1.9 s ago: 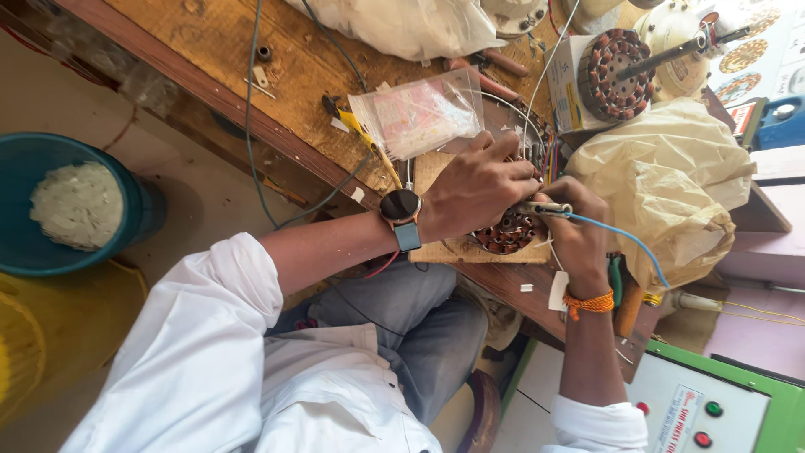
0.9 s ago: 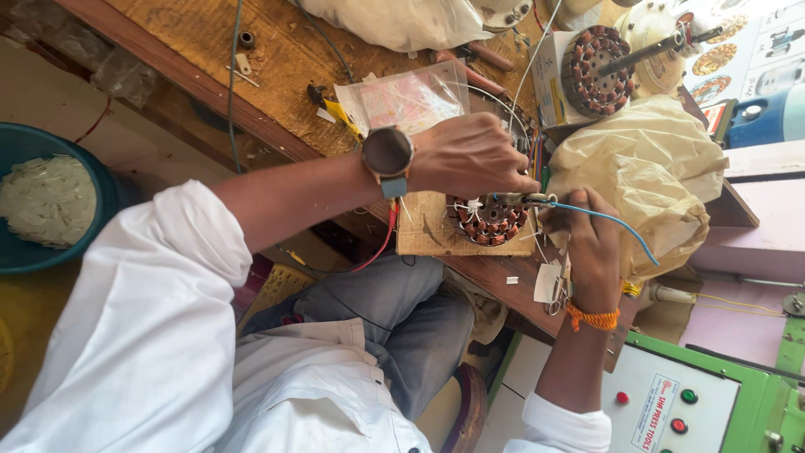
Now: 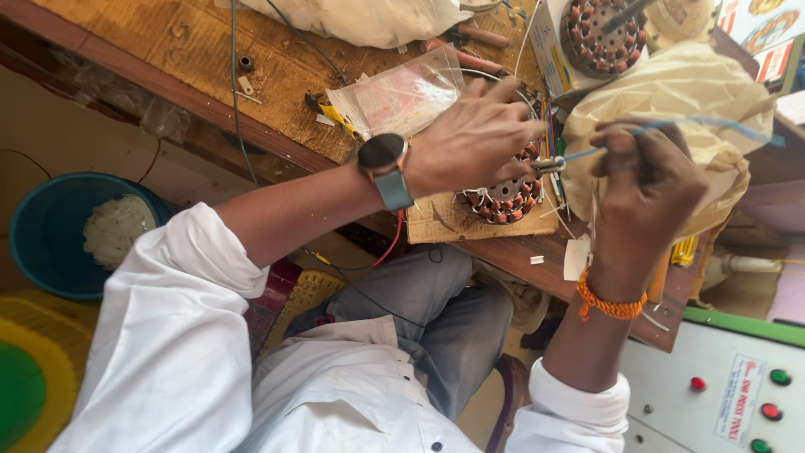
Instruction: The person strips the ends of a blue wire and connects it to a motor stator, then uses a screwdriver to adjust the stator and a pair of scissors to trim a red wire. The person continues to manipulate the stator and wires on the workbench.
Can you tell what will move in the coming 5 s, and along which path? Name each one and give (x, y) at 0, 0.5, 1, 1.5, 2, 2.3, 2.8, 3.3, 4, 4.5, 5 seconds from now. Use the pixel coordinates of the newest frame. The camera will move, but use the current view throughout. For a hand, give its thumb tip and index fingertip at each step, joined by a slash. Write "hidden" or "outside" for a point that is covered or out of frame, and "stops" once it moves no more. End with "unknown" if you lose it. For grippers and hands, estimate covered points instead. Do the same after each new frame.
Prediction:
copper-wound motor stator with shaft: (503, 189) (500, 189) (512, 187) (502, 190) (497, 182) (502, 186) (495, 183) (483, 192) stops
short blue wire: (667, 123) (635, 118) (618, 120) (588, 110) (596, 114) (572, 175) (522, 137) (543, 186) (555, 199) (549, 206) (580, 182)
left hand: (525, 176)/(525, 141) (544, 175)/(546, 153) (547, 159)/(543, 142) (551, 168)/(554, 145) (542, 165)/(553, 148) (539, 163)/(540, 143) (534, 159)/(541, 142) (522, 167)/(541, 147) (519, 159)/(542, 144) (521, 158)/(549, 141) (520, 156)/(534, 137)
right hand: (610, 128)/(592, 138) (589, 179)/(570, 179) (443, 219)/(472, 202) (507, 216)/(511, 205) (537, 234)/(521, 232) (579, 239)/(561, 236) (518, 185)/(519, 170) (497, 185)/(509, 171) (502, 169)/(505, 164) (507, 174)/(507, 164) (505, 166)/(508, 160)

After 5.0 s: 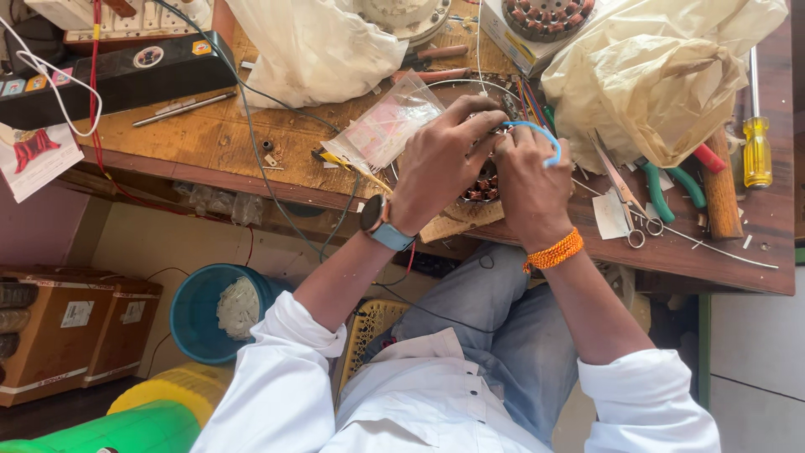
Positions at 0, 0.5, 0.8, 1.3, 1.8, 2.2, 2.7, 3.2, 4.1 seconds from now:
copper-wound motor stator with shaft: (484, 180) (487, 175) (486, 181) (491, 180) (493, 173) (494, 184) (479, 170) (484, 176) (477, 160)
short blue wire: (548, 136) (512, 152) (535, 163) (534, 183) (435, 151) (566, 214) (418, 159) (409, 186) (364, 171)
left hand: (496, 136)/(503, 114) (500, 127)/(504, 107) (506, 123)/(513, 101) (513, 120)/(521, 97) (510, 128)/(513, 100) (508, 139)/(513, 122) (490, 113)/(490, 105) (502, 141)/(507, 126) (416, 69)/(420, 74)
right hand: (508, 152)/(508, 145) (507, 166)/(506, 159) (500, 163)/(502, 160) (506, 165)/(507, 158) (507, 173)/(508, 160) (505, 166)/(510, 158) (491, 162)/(495, 154) (487, 185)/(494, 176) (488, 176)/(504, 166)

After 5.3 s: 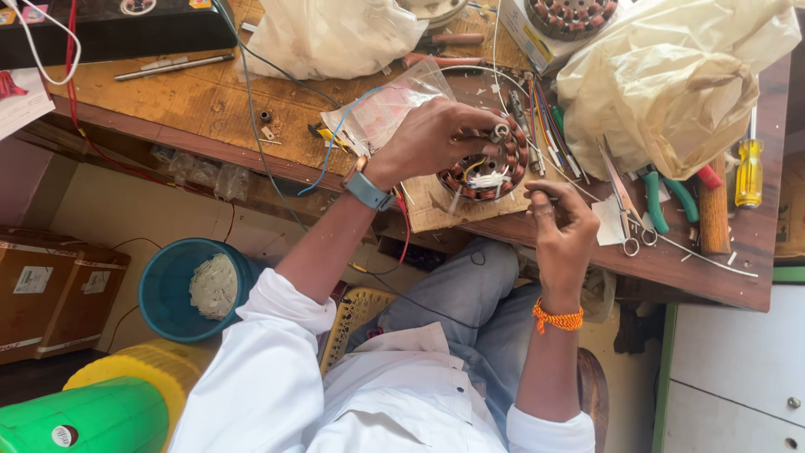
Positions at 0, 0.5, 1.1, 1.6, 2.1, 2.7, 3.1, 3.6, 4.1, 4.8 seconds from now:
left hand: (498, 148)/(507, 123) (477, 184)/(462, 136) (494, 194)/(470, 157) (486, 188)/(459, 132) (485, 188)/(472, 149) (488, 187)/(467, 139) (485, 190)/(468, 153) (479, 194)/(475, 162) (475, 190)/(466, 146) (467, 191)/(477, 166)
right hand: (535, 190)/(530, 182) (508, 142)/(517, 119) (529, 126)/(533, 125) (519, 131)/(531, 110) (530, 119)/(536, 118) (537, 146)/(545, 113) (518, 130)/(520, 127) (512, 117)/(513, 128) (522, 115)/(517, 110) (502, 102)/(492, 113)

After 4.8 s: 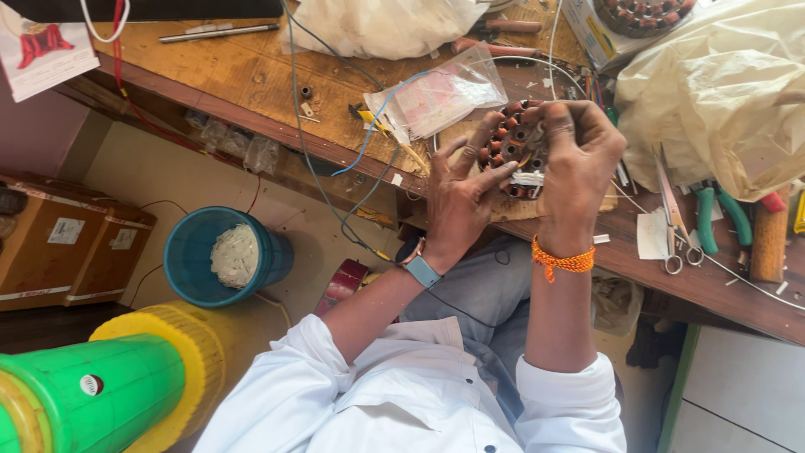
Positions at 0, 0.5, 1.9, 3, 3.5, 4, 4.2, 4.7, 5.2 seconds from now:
copper-wound motor stator with shaft: (518, 150) (536, 154) (538, 149) (543, 154) (548, 157) (516, 106) (497, 130) (494, 168) (609, 308)
left hand: (503, 188)/(517, 163) (536, 136)/(545, 92) (561, 136)/(573, 79) (564, 103)/(560, 115) (569, 147)/(568, 109) (464, 48)/(509, 50) (447, 85)/(496, 80) (464, 133)/(506, 121) (568, 222)/(596, 240)
right hand: (557, 98)/(544, 109) (629, 124)/(598, 111) (581, 100)/(572, 101) (599, 107)/(602, 117) (628, 143)/(616, 141) (637, 219)/(621, 216) (602, 222)/(579, 219) (564, 260)/(573, 229) (532, 362)/(700, 316)

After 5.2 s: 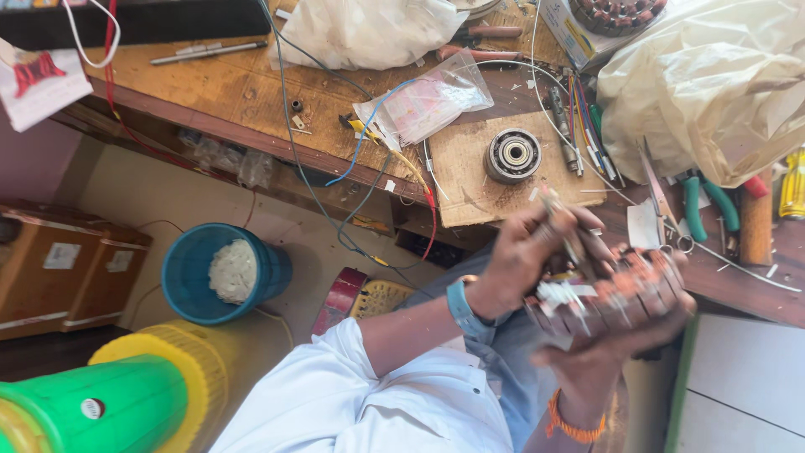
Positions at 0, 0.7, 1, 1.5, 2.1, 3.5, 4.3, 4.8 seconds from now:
copper-wound motor stator with shaft: (604, 299) (592, 310) (598, 303) (628, 266) (650, 307) (503, 147) (510, 145) (510, 144)
round steel ball bearing: (513, 155) (515, 154) (492, 108) (492, 107) (497, 120) (500, 84) stops
brown cardboard sheet: (509, 174) (509, 174) (509, 174) (504, 151) (516, 181) stops
left hand: (559, 218)/(588, 234) (519, 188)/(532, 118) (468, 138)/(495, 76) (476, 226)/(476, 162) (495, 141)/(525, 61) (446, 179)/(451, 168) (454, 184)/(461, 182) (497, 176)/(467, 118)
right hand: (533, 358)/(693, 302) (627, 399)/(652, 290) (551, 350)/(663, 290) (659, 299)/(684, 250) (681, 329)/(708, 289) (540, 190)/(546, 183) (508, 165)/(523, 164) (563, 204)/(559, 208)

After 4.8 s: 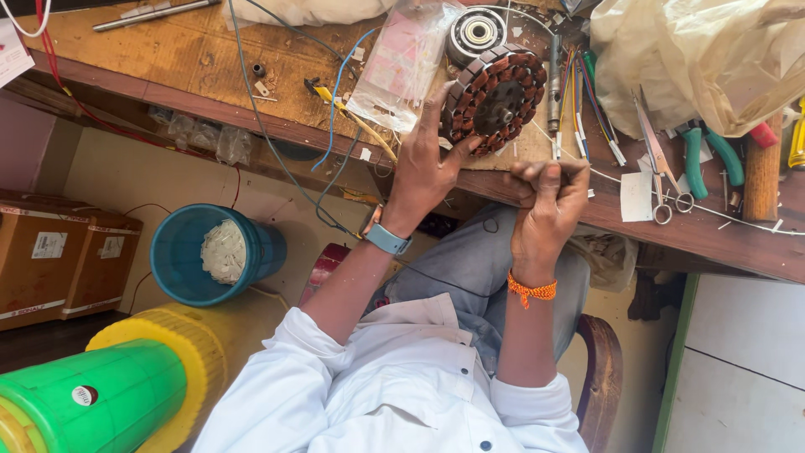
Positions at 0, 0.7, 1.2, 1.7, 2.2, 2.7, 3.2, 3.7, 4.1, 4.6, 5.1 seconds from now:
copper-wound motor stator with shaft: (494, 101) (491, 100) (496, 101) (487, 103) (464, 100) (455, 86) (438, 78) (424, 71) (485, 93) (493, 95) (497, 96)
left hand: (484, 138)/(448, 75) (472, 145)/(446, 68) (470, 140)/(452, 61) (460, 142)/(443, 65) (438, 132)/(415, 70) (431, 120)/(410, 49) unknown
right hand: (554, 166)/(551, 170) (564, 156)/(576, 140) (545, 175)/(560, 185) (571, 289)/(570, 297) outside unknown

